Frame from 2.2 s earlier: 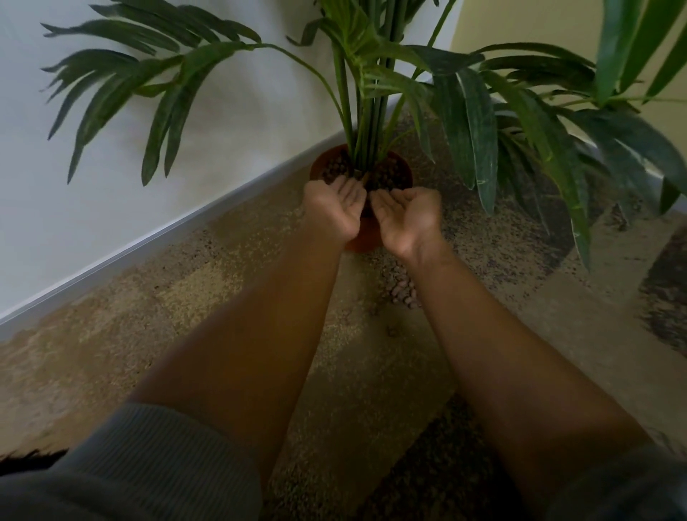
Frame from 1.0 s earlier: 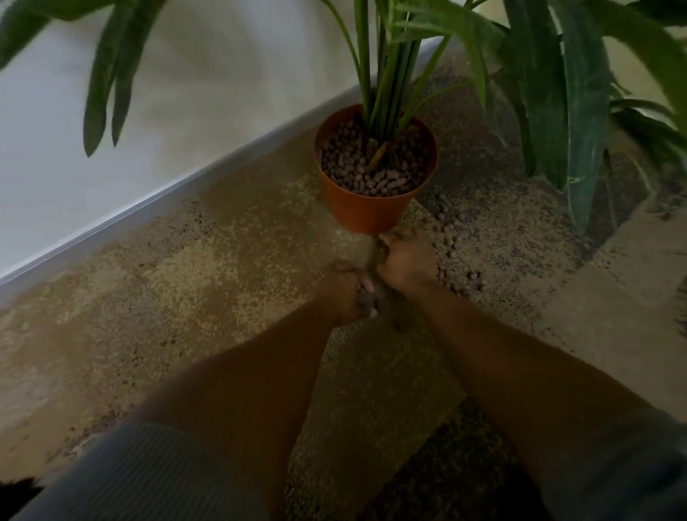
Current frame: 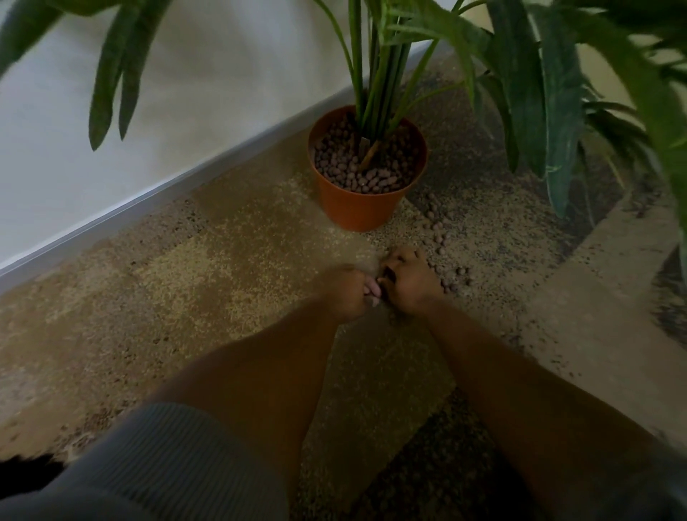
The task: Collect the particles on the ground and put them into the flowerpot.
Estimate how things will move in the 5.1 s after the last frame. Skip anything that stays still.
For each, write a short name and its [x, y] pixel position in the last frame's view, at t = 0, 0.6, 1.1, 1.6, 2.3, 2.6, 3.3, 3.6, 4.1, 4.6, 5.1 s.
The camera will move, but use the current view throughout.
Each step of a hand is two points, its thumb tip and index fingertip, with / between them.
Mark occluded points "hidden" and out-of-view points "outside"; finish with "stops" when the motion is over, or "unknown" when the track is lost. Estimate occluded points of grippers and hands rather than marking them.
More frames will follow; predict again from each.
handful of brown clay pebbles: [382, 285] [377, 287] [393, 288] [341, 283] [389, 173] [386, 170] hidden hidden hidden hidden hidden
handful of brown clay pebbles: hidden hidden hidden hidden hidden hidden [388, 308] [388, 308] [388, 308] [354, 281] [381, 262]
left hand: [376, 298]/[378, 295] [363, 294]/[360, 292] [349, 286]/[352, 287] [331, 258]/[345, 259] [330, 147]/[360, 141] [337, 147]/[363, 131] [284, 211]/[298, 202] [308, 254]/[313, 252] [324, 230]/[322, 213] [321, 226]/[324, 222] [316, 223]/[325, 218]
right hand: [380, 276]/[386, 267] [375, 287]/[377, 285] [394, 275]/[390, 271] [388, 259]/[396, 259] [428, 155]/[403, 152] [426, 152]/[394, 145] [352, 215]/[343, 211] [355, 263]/[349, 257] [372, 257]/[380, 253] [335, 296]/[345, 284] [374, 262]/[378, 257]

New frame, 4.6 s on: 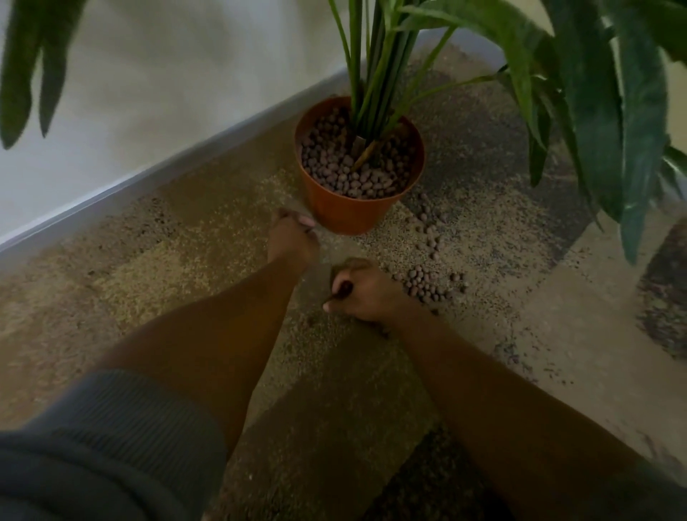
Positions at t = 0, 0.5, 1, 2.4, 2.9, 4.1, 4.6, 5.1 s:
handful of brown clay pebbles: [345, 289] [372, 268] [352, 290] [369, 301] [356, 306] [356, 292] [385, 247] [375, 179]
left hand: [308, 229]/[311, 225] [303, 226]/[313, 220] [347, 286]/[338, 283] [335, 304]/[335, 299] [360, 332]/[356, 315] [335, 265]/[344, 273] [301, 230]/[329, 211] [322, 156]/[349, 144]
right hand: [325, 308]/[336, 294] [366, 270]/[370, 263] [346, 299]/[345, 292] [378, 309]/[370, 307] [361, 300]/[353, 300] [367, 281]/[379, 280] [393, 242]/[371, 228] [419, 162]/[383, 154]

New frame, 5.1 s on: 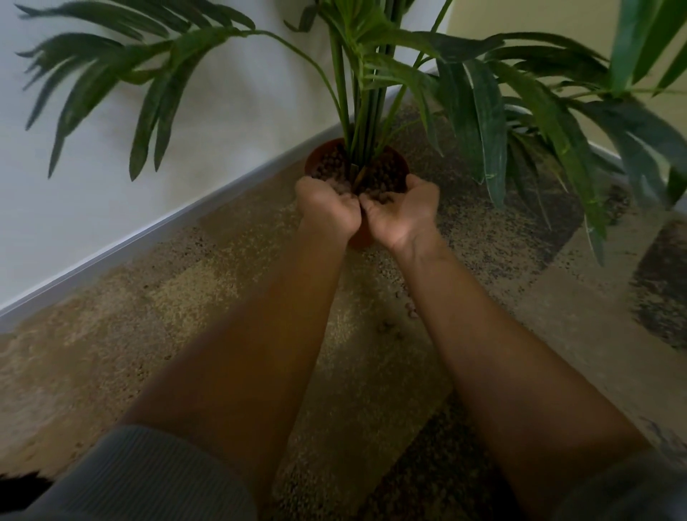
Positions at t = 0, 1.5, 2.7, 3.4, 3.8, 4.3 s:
handful of brown clay pebbles: hidden [419, 293] [408, 305] [374, 308] [358, 306] [362, 291]
left hand: [323, 178]/[344, 169] [341, 295]/[344, 287] [398, 351]/[402, 342] [372, 299]/[385, 302] [360, 284]/[374, 295] [351, 273]/[374, 273]
right hand: [398, 178]/[373, 176] [412, 303]/[421, 287] [403, 310]/[412, 289] [396, 308]/[408, 292] [400, 306]/[399, 305] [422, 287]/[415, 282]

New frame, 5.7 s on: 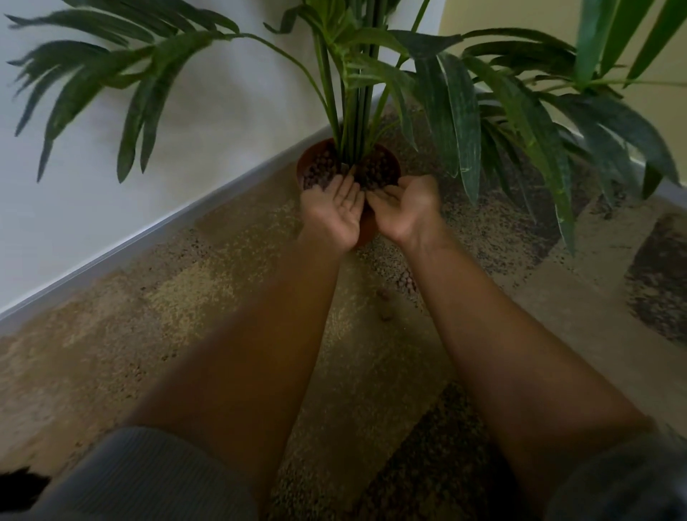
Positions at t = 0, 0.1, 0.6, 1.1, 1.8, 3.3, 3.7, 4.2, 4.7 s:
handful of brown clay pebbles: [405, 281] [405, 281] [405, 281] [403, 283] [397, 295] [404, 286] [386, 222] [371, 191] hidden
left hand: [323, 185]/[346, 178] [328, 195]/[350, 184] [386, 278]/[382, 269] [399, 314]/[397, 290] [399, 325]/[391, 312] [365, 289]/[374, 287] [343, 202]/[359, 193] [329, 168]/[357, 154] [332, 216]/[348, 208]
right hand: [396, 182]/[385, 182] [403, 188]/[388, 185] [416, 268]/[410, 270] [395, 290]/[400, 268] [402, 288]/[400, 288] [411, 273]/[401, 269] [401, 211]/[386, 204] [389, 179]/[366, 174] [403, 220]/[390, 216]

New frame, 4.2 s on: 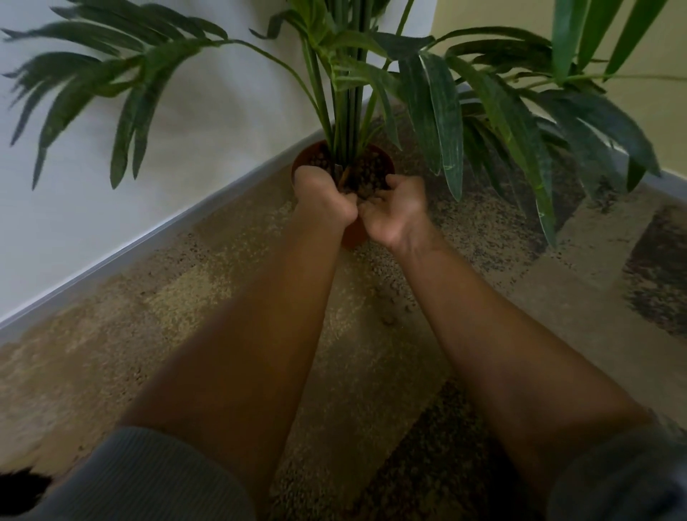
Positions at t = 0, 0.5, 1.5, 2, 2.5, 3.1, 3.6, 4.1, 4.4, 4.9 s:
handful of brown clay pebbles: hidden hidden [392, 294] [390, 299] [395, 311] [382, 291] [373, 196] [365, 188] hidden hidden
left hand: [321, 169]/[349, 155] [326, 217]/[343, 209] [383, 300]/[380, 300] [380, 304]/[380, 303] [389, 318]/[394, 317] [367, 284]/[380, 282] [334, 186]/[355, 171] [330, 177]/[346, 164] [365, 196]/[385, 192] [410, 275]/[404, 264]
right hand: [381, 179]/[359, 175] [397, 219]/[384, 216] [393, 294]/[392, 279] [402, 295]/[400, 296] [401, 320]/[394, 316] [399, 278]/[398, 272] [399, 175]/[389, 170] [399, 176]/[381, 184] [436, 225]/[423, 217] [464, 276]/[461, 280]

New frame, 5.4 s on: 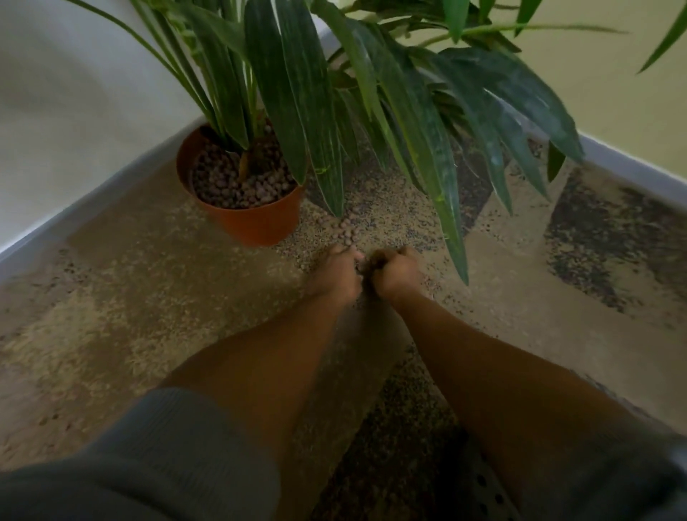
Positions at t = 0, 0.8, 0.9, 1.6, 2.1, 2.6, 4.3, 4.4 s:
handful of brown clay pebbles: [367, 266] [367, 262] [358, 260] [310, 182] [275, 170] hidden hidden hidden
left hand: [358, 273]/[358, 257] [338, 255]/[342, 252] [323, 249]/[335, 244] [253, 169]/[278, 159] [227, 172]/[251, 155] [301, 211]/[319, 207] [337, 237]/[335, 229] [337, 240]/[334, 230]
right hand: [379, 269]/[377, 259] [371, 255]/[367, 253] [365, 251]/[367, 247] [334, 166]/[309, 161] [316, 144]/[286, 158] [348, 211]/[331, 210] [344, 236]/[348, 232] [341, 242]/[348, 236]

